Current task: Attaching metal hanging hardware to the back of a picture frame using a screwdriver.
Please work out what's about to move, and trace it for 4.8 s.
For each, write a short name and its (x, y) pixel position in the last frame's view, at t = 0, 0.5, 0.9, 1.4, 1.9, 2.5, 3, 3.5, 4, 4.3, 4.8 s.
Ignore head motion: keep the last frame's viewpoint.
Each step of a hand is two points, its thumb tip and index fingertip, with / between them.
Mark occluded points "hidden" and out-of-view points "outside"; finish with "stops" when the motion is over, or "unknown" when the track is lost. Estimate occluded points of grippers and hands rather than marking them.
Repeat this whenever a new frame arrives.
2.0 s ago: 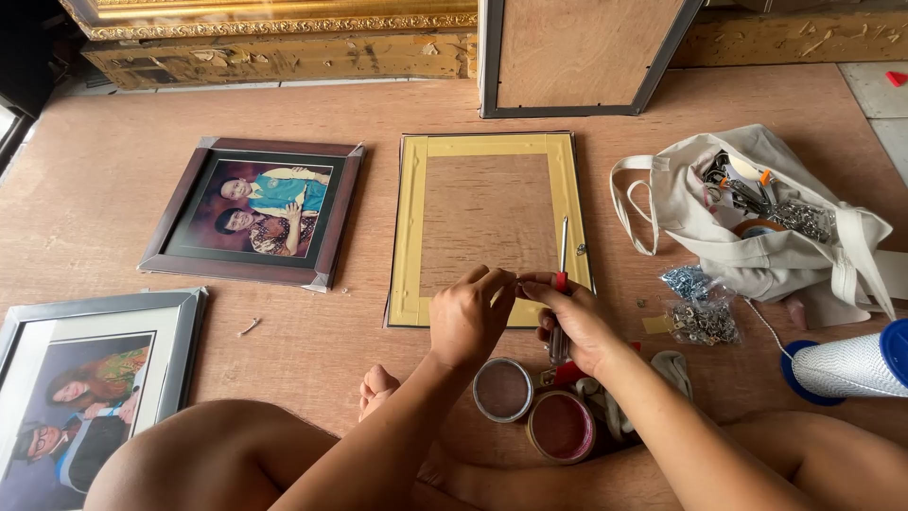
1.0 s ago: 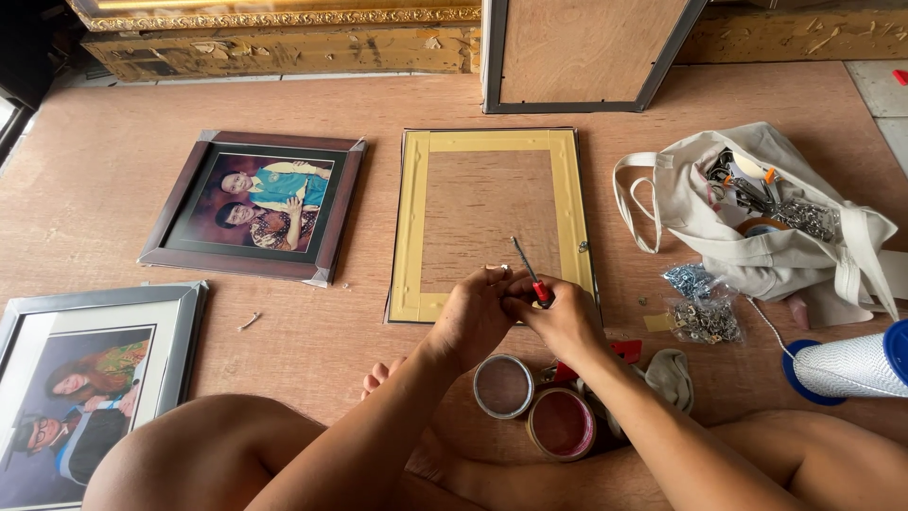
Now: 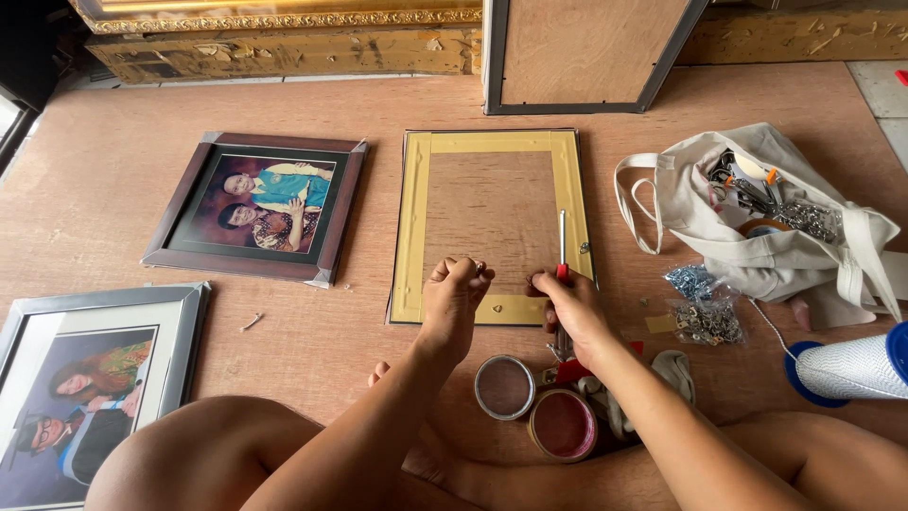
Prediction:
small metal ring hanger: (480, 265) (519, 283) (521, 280) (519, 280) (518, 279) (525, 280) (520, 282) (516, 278) (520, 281) (508, 282) (506, 281)
left hand: (482, 266)/(462, 276) (501, 280)/(512, 282) (521, 283)/(525, 279) (522, 283)/(525, 283) (521, 284)/(522, 281) (526, 289)/(523, 293) (517, 284)/(522, 289) (512, 271)/(521, 280) (519, 285)/(517, 287) (501, 280)/(503, 280) (496, 279)/(498, 283)
right hand: (534, 281)/(534, 284) (528, 282)/(529, 275) (527, 281)/(529, 276) (523, 285)/(529, 276) (516, 281)/(531, 280) (527, 279)/(528, 291) (519, 289)/(521, 291) (516, 284)/(514, 290) (514, 285)/(515, 278) (526, 296)/(525, 288) (552, 303)/(550, 282)

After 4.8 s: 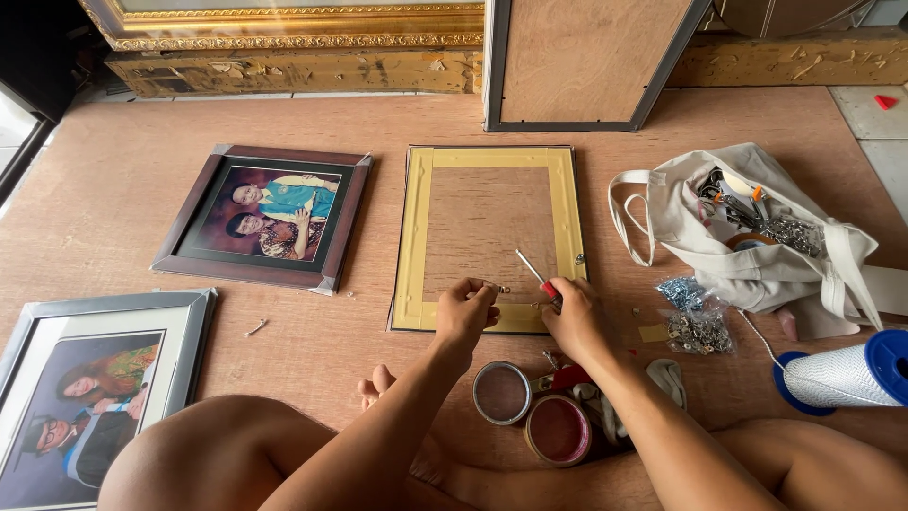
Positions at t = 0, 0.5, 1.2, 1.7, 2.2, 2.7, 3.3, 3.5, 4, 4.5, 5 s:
red-collared screwdriver: (549, 290) (549, 289) (522, 270) stops
left hand: (494, 288)/(496, 292) (504, 289)/(505, 291) (498, 302)/(498, 265) (501, 297)/(498, 257) (508, 295)/(502, 249) (522, 295)/(522, 276) (504, 290)/(504, 285) (503, 291)/(503, 287) (512, 289)/(511, 289) (503, 292)/(509, 282) (511, 293)/(511, 282)
right hand: (548, 312)/(546, 292) (538, 288)/(536, 273) (522, 291)/(512, 283) (507, 299)/(511, 289) (509, 294)/(517, 285) (523, 297)/(515, 288) (505, 297)/(504, 281) (502, 298)/(504, 285) (517, 293)/(507, 283) (514, 294)/(515, 285) (518, 289)/(520, 287)

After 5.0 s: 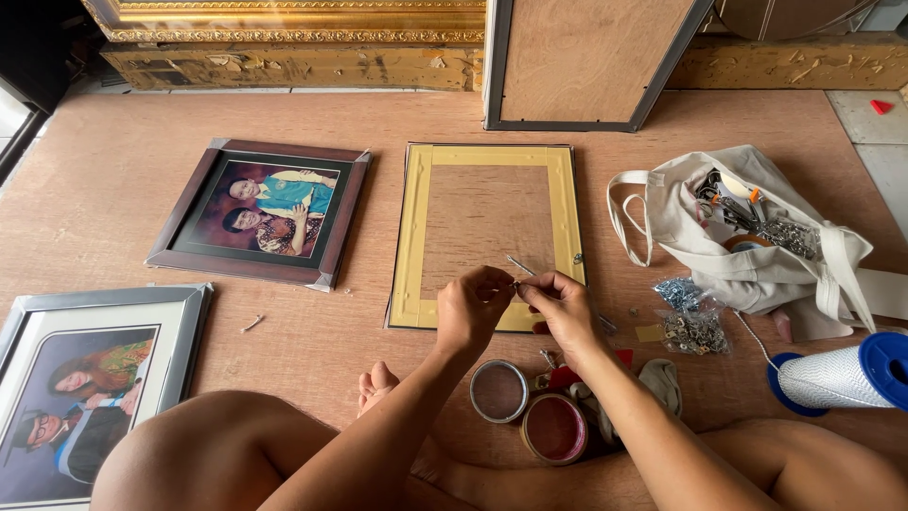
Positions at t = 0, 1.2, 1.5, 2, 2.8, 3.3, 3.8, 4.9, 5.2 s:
red-collared screwdriver: (526, 270) (526, 270) (526, 270) (536, 276) (588, 268) stops
small metal ring hanger: (516, 284) (516, 285) (514, 284) (515, 292) (505, 284) (506, 286) (514, 287) (518, 291) (493, 266)
tiny silver screw: hidden hidden hidden hidden hidden hidden (531, 277) (524, 290) (495, 316)
left hand: (512, 291)/(513, 280) (509, 291)/(503, 274) (508, 286)/(500, 270) (507, 295)/(509, 287) (502, 293)/(501, 293) (503, 294)/(501, 293) (509, 297)/(505, 295) (513, 298)/(509, 299) (492, 276)/(487, 280)
right hand: (519, 287)/(521, 286) (518, 290)/(524, 277) (518, 286)/(533, 277) (519, 295)/(541, 279) (538, 308)/(538, 306) (536, 310)/(541, 314) (526, 277)/(533, 272) (516, 287)/(519, 258) (498, 315)/(490, 307)

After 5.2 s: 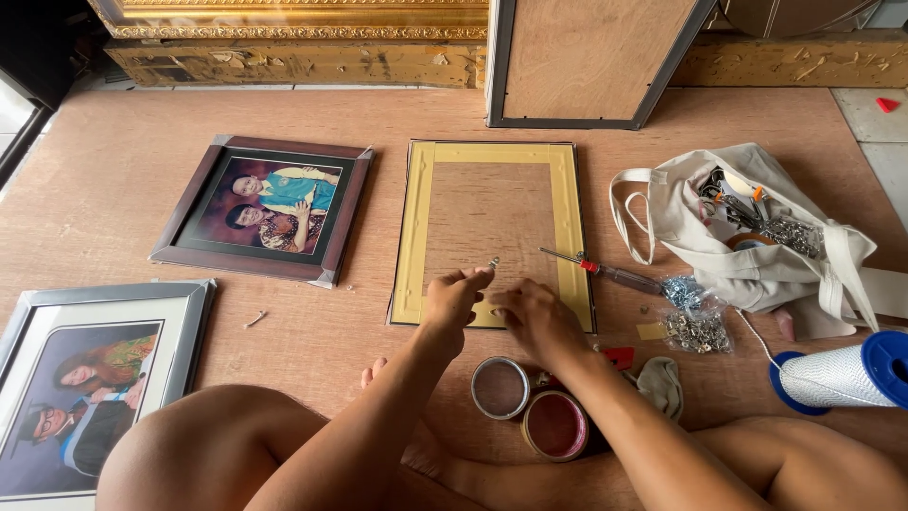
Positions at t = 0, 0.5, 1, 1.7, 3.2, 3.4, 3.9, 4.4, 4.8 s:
small metal ring hanger: (494, 263) (486, 265) (505, 275) (519, 286) (518, 299) (516, 301) (516, 296) (522, 294) (520, 290)
tiny silver screw: (495, 312) (509, 292) (522, 272) (524, 284) (523, 299) (523, 298) (524, 296) stops
left hand: (493, 272)/(488, 276) (486, 272)/(483, 275) (503, 283)/(499, 284) (511, 294)/(507, 296) (508, 306)/(503, 308) (509, 303)/(507, 305) (517, 303)/(503, 309) (510, 290)/(508, 294) (507, 291)/(507, 296)
right hand: (498, 311)/(490, 303) (496, 323)/(498, 323) (531, 269)/(524, 273) (520, 284)/(519, 286) (517, 301)/(509, 308) (517, 299)/(509, 307) (505, 301)/(512, 314) (520, 292)/(518, 301) (523, 290)/(519, 297)

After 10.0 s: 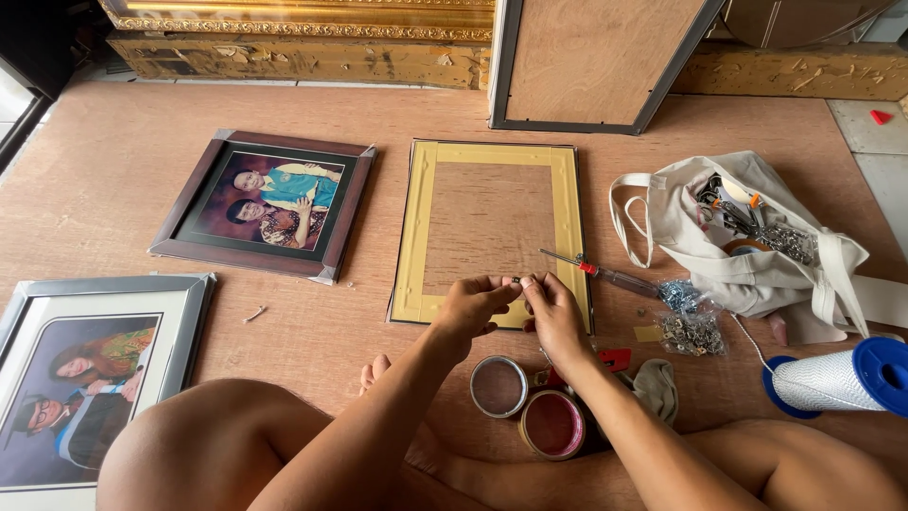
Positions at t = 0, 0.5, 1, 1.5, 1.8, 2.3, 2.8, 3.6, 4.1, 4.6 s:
picture frame with yellow-taped back: (490, 231) (490, 231) (490, 231) (490, 231) (490, 231) (490, 231) (520, 237) stops
small metal ring hanger: (515, 281) (512, 280) (536, 294) (531, 296) (516, 284) (412, 259) (448, 269) (522, 288) (525, 289) (531, 290)
left hand: (520, 287)/(513, 291) (509, 278)/(510, 277) (539, 302)/(537, 296) (533, 308)/(531, 301) (516, 293)/(514, 286) (415, 265)/(410, 268) (454, 281)/(448, 282) (522, 293)/(516, 291) (529, 299)/(523, 293) (527, 300)/(526, 291)
right hand: (526, 280)/(519, 290) (543, 293)/(539, 290) (710, 304)/(702, 301) (691, 310)/(686, 307) (706, 304)/(705, 306) (618, 285)/(616, 288) (648, 277)/(648, 280) (529, 288)/(527, 285) (530, 291)/(530, 284) (529, 296)/(525, 284)

